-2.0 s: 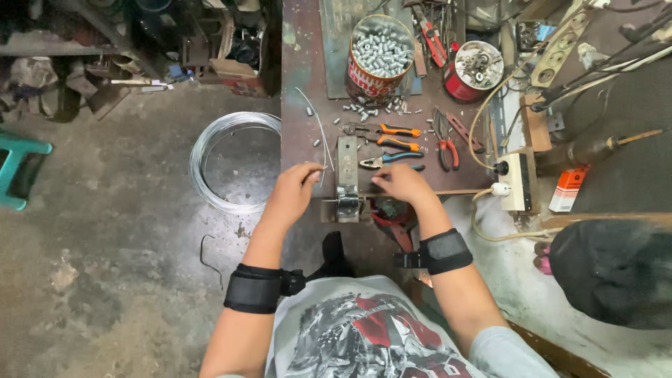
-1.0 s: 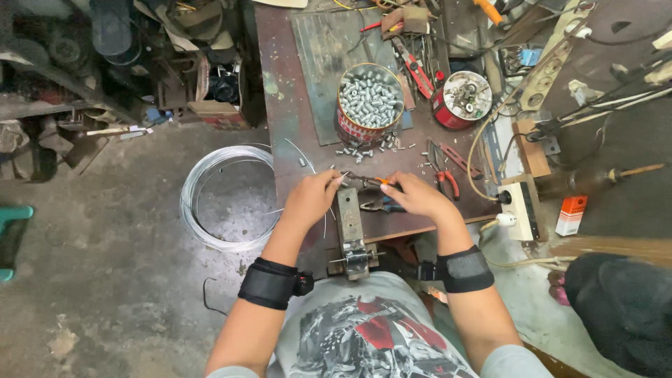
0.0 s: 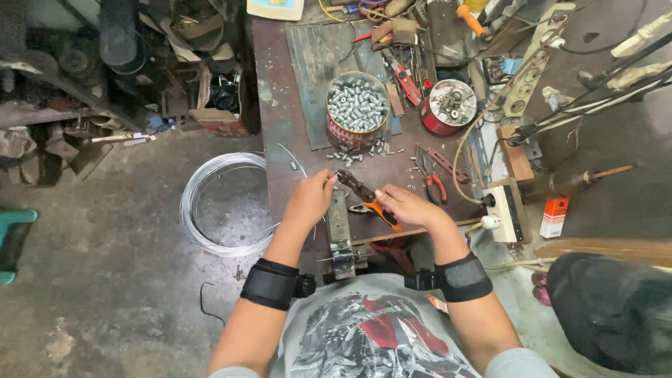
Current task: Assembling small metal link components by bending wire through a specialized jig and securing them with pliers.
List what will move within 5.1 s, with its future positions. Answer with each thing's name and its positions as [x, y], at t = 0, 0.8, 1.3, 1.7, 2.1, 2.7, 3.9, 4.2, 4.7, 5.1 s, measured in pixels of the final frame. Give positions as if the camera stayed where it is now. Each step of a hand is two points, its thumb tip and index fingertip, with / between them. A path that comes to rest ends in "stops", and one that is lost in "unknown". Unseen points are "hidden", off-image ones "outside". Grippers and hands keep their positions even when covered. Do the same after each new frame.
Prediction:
orange-handled cutting pliers: [370, 198] [371, 202] [370, 206] [370, 201] [374, 201] [374, 191] [380, 189] stops
length of thin silver wire: [299, 207] [305, 204] [301, 208] [300, 210] [295, 221] [289, 235] [278, 290] [273, 308] [289, 321] [292, 312]
left hand: [334, 178]/[330, 177] [342, 185]/[343, 181] [343, 186]/[343, 181] [343, 186]/[342, 181] [337, 192]/[336, 187] [333, 209]/[334, 201] [323, 249]/[324, 241] [321, 268]/[317, 256] [325, 276]/[322, 284] [320, 272]/[326, 280]
right hand: [378, 193]/[383, 202] [359, 216]/[371, 220] [362, 211]/[363, 221] [361, 206]/[375, 215] [366, 206]/[375, 218] [375, 206]/[383, 182] [373, 257]/[368, 252] [366, 266]/[373, 256] [358, 264]/[365, 254] [359, 260]/[361, 251]

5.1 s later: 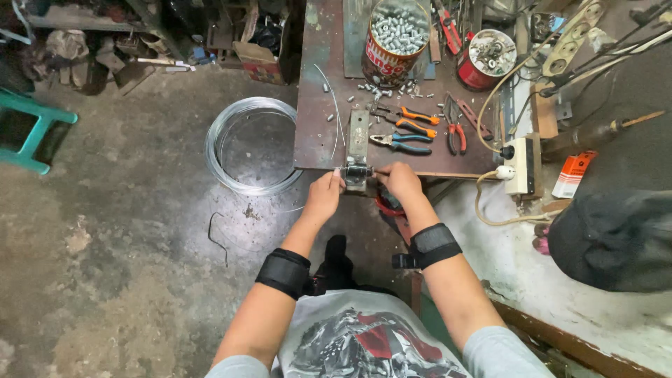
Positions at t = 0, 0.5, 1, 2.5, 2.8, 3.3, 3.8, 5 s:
length of thin silver wire: [304, 206] [301, 213] [303, 205] [303, 196] [301, 192] [299, 207] [308, 190] [312, 183]
metal crank handle of the jig: [375, 172] [374, 165] [375, 151] [374, 187] [370, 180] [377, 169] [375, 180] [374, 183]
left hand: [337, 171]/[341, 184] [344, 173]/[347, 182] [347, 173]/[349, 184] [344, 176]/[340, 187] [340, 173]/[339, 169] [345, 175]/[348, 167] stops
right hand: [375, 175]/[377, 169] [374, 167]/[375, 162] [383, 148]/[382, 140] [381, 194]/[379, 190] [373, 191]/[373, 188] [381, 170]/[380, 164] [378, 186]/[376, 179] [380, 190]/[381, 185]

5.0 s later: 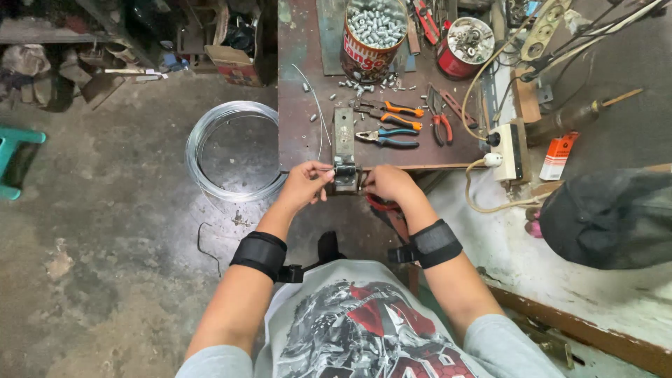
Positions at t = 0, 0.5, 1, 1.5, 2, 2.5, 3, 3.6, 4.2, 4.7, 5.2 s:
orange-handled cutting pliers: [388, 112] [388, 112] [388, 112] [388, 112] [388, 112] [388, 112] [388, 112] [388, 112] [388, 112] [382, 102] [380, 96]
length of thin silver wire: [299, 187] [299, 187] [300, 185] [301, 183] [301, 182] [302, 184] [299, 178] [282, 170] [278, 108] [287, 76] [292, 96]
metal crank handle of the jig: [362, 182] [363, 188] [362, 186] [360, 183] [364, 170] [362, 164] [356, 184] [359, 149] [366, 151] stops
left hand: [331, 174]/[332, 170] [330, 174]/[334, 171] [330, 176]/[334, 172] [329, 175]/[331, 173] [331, 174]/[333, 170] [331, 175]/[332, 171] [325, 172]/[327, 169] [303, 161]/[304, 164] [332, 116]/[330, 110] [345, 85]/[346, 81] [339, 76]/[335, 78]
right hand: [368, 188]/[369, 183] [370, 202]/[369, 200] [367, 199]/[367, 194] [365, 190]/[367, 185] [369, 181]/[371, 172] [370, 163]/[366, 158] [365, 201]/[371, 204] [372, 138]/[368, 125] [374, 132]/[378, 129] [385, 111]/[393, 98] [387, 88]/[389, 97]

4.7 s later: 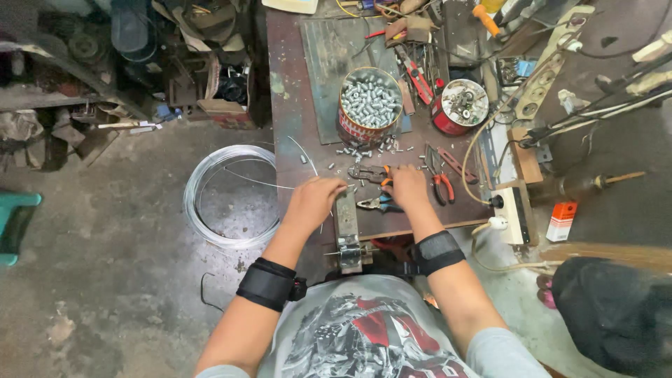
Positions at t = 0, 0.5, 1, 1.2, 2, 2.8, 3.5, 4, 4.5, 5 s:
orange-handled cutting pliers: [380, 175] [377, 176] [375, 191] [373, 190] [372, 188] [367, 180] [368, 182] [368, 180] [375, 178] [377, 182]
length of thin silver wire: [284, 188] [290, 197] [293, 200] [292, 198] [291, 195] [291, 192] [289, 195] [292, 195] [291, 207] [290, 218]
left hand: [343, 191]/[343, 185] [336, 174]/[332, 174] [334, 170]/[331, 169] [335, 170]/[331, 170] [335, 165]/[332, 165] [334, 164]/[331, 162] [331, 161]/[330, 158] [335, 160]/[333, 158] [329, 172]/[328, 169] [330, 182]/[326, 178]
right hand: [384, 189]/[391, 175] [384, 176]/[386, 178] [383, 185]/[386, 194] [381, 183]/[385, 194] [380, 181]/[378, 188] [363, 191]/[372, 198] [361, 188]/[368, 196] [358, 195]/[369, 195] [377, 190]/[386, 175] [386, 199]/[386, 172]

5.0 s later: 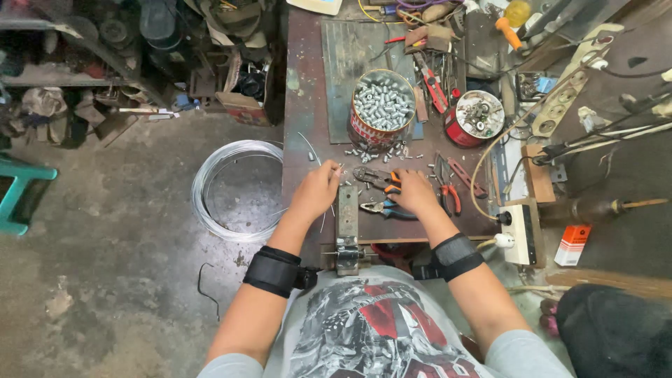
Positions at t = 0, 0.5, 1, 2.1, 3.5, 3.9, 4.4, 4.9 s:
length of thin silver wire: [296, 203] [286, 233] [275, 305] [288, 288] [295, 278] [294, 280] [295, 275] [298, 265]
left hand: [339, 171]/[336, 168] [337, 194]/[335, 193] [328, 255]/[315, 254] [330, 253]/[334, 255] [330, 252]/[331, 266] [330, 251]/[331, 266] [333, 253]/[334, 265] [331, 248]/[328, 256]
right hand: [392, 197]/[395, 170] [377, 209]/[378, 201] [368, 264]/[376, 257] [369, 224]/[372, 216] [370, 231]/[370, 224] [370, 231]/[370, 225] [370, 228]/[370, 221] [371, 248]/[369, 239]

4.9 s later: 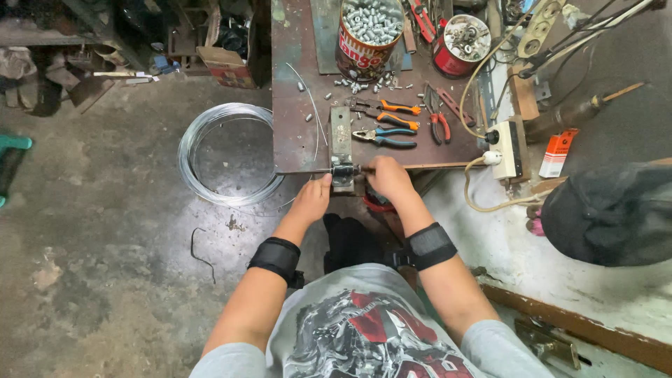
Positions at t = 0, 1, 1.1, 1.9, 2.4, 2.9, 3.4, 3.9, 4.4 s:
metal crank handle of the jig: [361, 169] [358, 167] [358, 171] [358, 161] [358, 175] [354, 194] [354, 159] [359, 173] [358, 195]
right hand: [368, 172]/[366, 164] [366, 158]/[362, 154] [366, 169]/[363, 168] [361, 156]/[358, 151] [371, 185]/[364, 176] [363, 205]/[363, 196] [360, 149]/[357, 142] [374, 179]/[369, 171] [368, 220]/[363, 211]

